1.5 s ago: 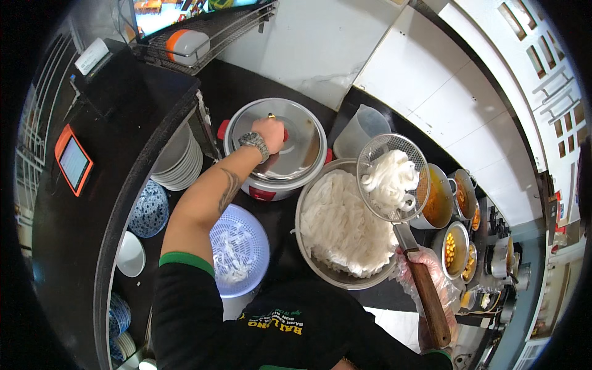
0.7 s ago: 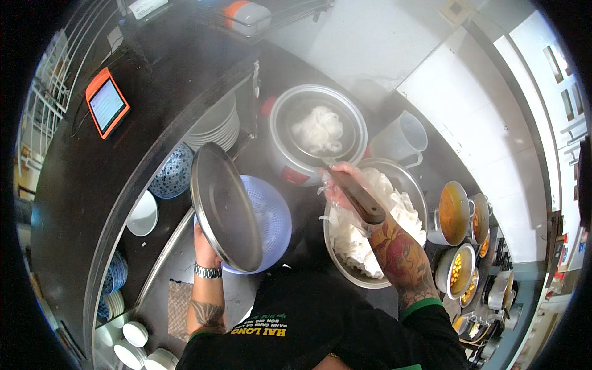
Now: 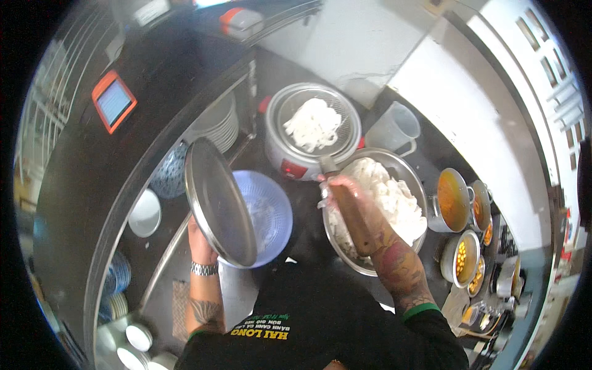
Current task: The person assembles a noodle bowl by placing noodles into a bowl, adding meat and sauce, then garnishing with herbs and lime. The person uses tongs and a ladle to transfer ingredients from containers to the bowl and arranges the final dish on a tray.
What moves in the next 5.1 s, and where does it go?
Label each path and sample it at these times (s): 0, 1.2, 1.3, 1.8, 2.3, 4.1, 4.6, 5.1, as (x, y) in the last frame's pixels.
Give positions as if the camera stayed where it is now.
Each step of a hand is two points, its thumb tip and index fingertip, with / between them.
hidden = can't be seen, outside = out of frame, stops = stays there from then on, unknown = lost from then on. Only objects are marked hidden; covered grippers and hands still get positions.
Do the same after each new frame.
metal lid with red knob: (221, 203) (304, 135) (306, 122) (307, 117) (316, 123) stops
wire strainer with wooden handle: (323, 153) (433, 199) (433, 196) (410, 204) (416, 195) (413, 218) stops
portion of white noodles: (313, 124) (239, 223) (239, 223) (239, 223) (239, 223) (234, 230) (230, 211) (243, 215)
blue and white floral bowl: (117, 272) (117, 272) (117, 272) (117, 272) (117, 272) (117, 289) (168, 289) (170, 277)
left hand: (207, 209)/(212, 200) (291, 123)/(282, 120) (298, 108)/(290, 105) (306, 111)/(300, 108) (311, 170)/(293, 157) (127, 303)/(127, 294) (169, 305)/(175, 290) (173, 296)/(177, 281)
right hand: (336, 181)/(326, 179) (421, 244)/(419, 240) (423, 239)/(423, 234) (410, 244)/(421, 233) (419, 235)/(429, 218) (248, 236)/(245, 220) (234, 208)/(235, 201) (240, 230)/(238, 219)

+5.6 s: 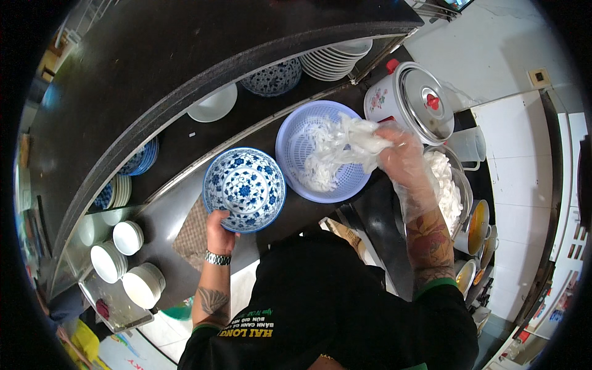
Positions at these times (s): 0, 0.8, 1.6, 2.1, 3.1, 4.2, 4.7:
portion of white noodles: (344, 143) (322, 157) (490, 92) (366, 131) (299, 197) (283, 171) (269, 175)
blue and white floral bowl: (244, 190) (245, 194) (292, 188) (298, 181) (293, 196) (284, 185) (265, 188)
left hand: (224, 209)/(232, 198) (223, 213)/(232, 203) (271, 201)/(273, 188) (274, 196)/(276, 183) (266, 212)/(279, 197) (266, 205)/(258, 178) (249, 208)/(250, 188)
right hand: (375, 146)/(364, 136) (344, 151)/(344, 138) unknown

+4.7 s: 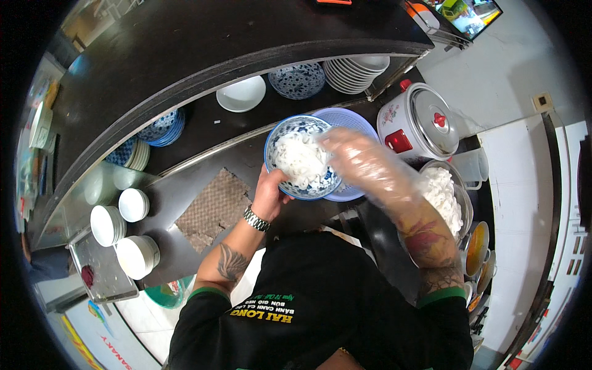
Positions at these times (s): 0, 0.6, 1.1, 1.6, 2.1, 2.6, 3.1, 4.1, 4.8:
portion of white noodles: (301, 157) (315, 167) (309, 168) (287, 160) (282, 147) (288, 157) (300, 172) (296, 166) (300, 164)
blue and white floral bowl: (304, 157) (318, 170) (313, 168) (290, 163) (285, 148) (295, 157) (304, 171) (301, 163) (304, 164)
left hand: (285, 175)/(286, 160) (292, 182)/(303, 177) (286, 181)/(299, 181) (261, 179)/(270, 161) (254, 169)/(266, 149) (268, 169)/(271, 152) (272, 171)/(287, 163) (274, 162)/(285, 159) (276, 162)/(281, 155)
right hand: (340, 162)/(326, 143) (363, 143)/(357, 131) (463, 69)/(451, 40) (390, 135)/(392, 120) (293, 223)/(286, 197) (314, 194)/(311, 179) (348, 156)/(337, 149) unknown

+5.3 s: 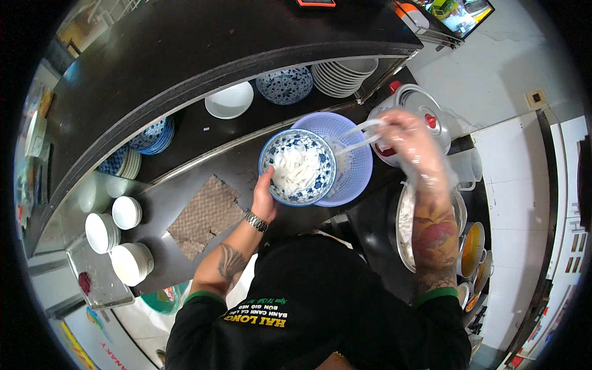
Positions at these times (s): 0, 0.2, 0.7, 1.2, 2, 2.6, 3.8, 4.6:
portion of white noodles: (295, 168) (296, 164) (299, 170) (299, 171) (295, 155) (293, 131) (417, 309) (426, 306)
blue and white floral bowl: (297, 167) (296, 164) (305, 170) (317, 171) (297, 151) (296, 128) (419, 305) (426, 305)
metal tongs: hidden hidden hidden hidden hidden hidden (493, 329) (481, 297)
left hand: (269, 167)/(282, 163) (267, 170)/(282, 161) (277, 168)/(282, 163) (283, 168)/(294, 163) (257, 162)/(276, 148) (263, 134)/(278, 128) (430, 297)/(427, 288) (431, 300)/(427, 291)
right hand: (379, 129)/(376, 129) (446, 107)/(438, 102) (500, 78)/(486, 60) (308, 183)/(304, 159) (326, 200)/(325, 190) (331, 239)/(321, 216) (443, 344)/(442, 342) (467, 292)/(462, 298)

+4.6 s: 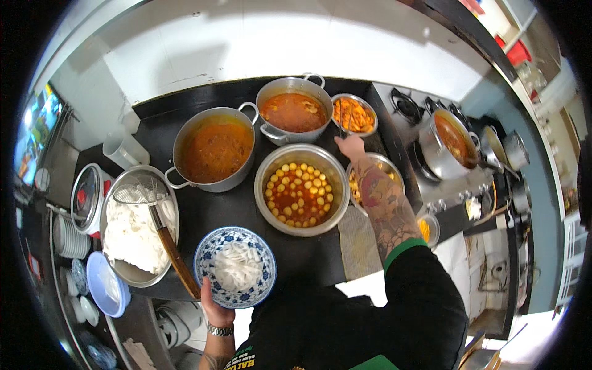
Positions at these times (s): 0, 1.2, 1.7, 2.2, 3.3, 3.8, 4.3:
portion of white noodles: (237, 266) (217, 226) (216, 222) (215, 221) (205, 210) (208, 210) (211, 211)
blue and white floral bowl: (235, 267) (218, 224) (217, 218) (216, 216) (209, 204) stops
metal tongs: (343, 122) (226, 148) (233, 148) (236, 137) (232, 191) (231, 196) (241, 202)
clump of braised meat pieces: hidden hidden hidden (210, 148) (198, 211) (205, 211) (214, 213)
left hand: (204, 278)/(217, 263) (191, 230)/(206, 223) (191, 225)/(206, 218) (189, 223)/(204, 217) (176, 213)/(194, 199) unknown
right hand: (333, 140)/(346, 143) (257, 149)/(256, 138) (267, 150)/(270, 141) (270, 140)/(270, 128) (309, 180)/(289, 154) (316, 187)/(296, 164) (321, 195)/(300, 168)

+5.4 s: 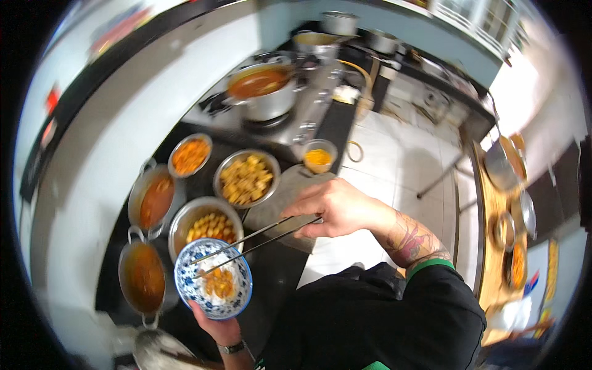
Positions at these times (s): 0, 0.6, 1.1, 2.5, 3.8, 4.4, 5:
portion of white noodles: (220, 283) (427, 220) (488, 228) (509, 235) (507, 227) (506, 227) (514, 232)
blue and white floral bowl: (213, 278) (426, 215) (488, 227) (510, 237) (507, 229) (507, 229) (514, 232)
metal tongs: (257, 240) (487, 228) (522, 282) (526, 251) (527, 246) (523, 241) (531, 246)
clump of braised meat pieces: (219, 283) (427, 221) (487, 229) (509, 236) (506, 228) (505, 228) (512, 231)
left hand: (188, 304)/(195, 281) (419, 209)/(420, 207) (486, 211)/(485, 217) (510, 219)/(509, 230) (507, 212)/(506, 221) (506, 212)/(505, 222) (521, 213)/(518, 228)
right hand: (298, 237)/(282, 217) (491, 257)/(495, 248) (519, 295)/(521, 300) (533, 264)/(536, 265) (534, 257)/(538, 259) (530, 253)/(533, 253) (527, 248)/(530, 254)

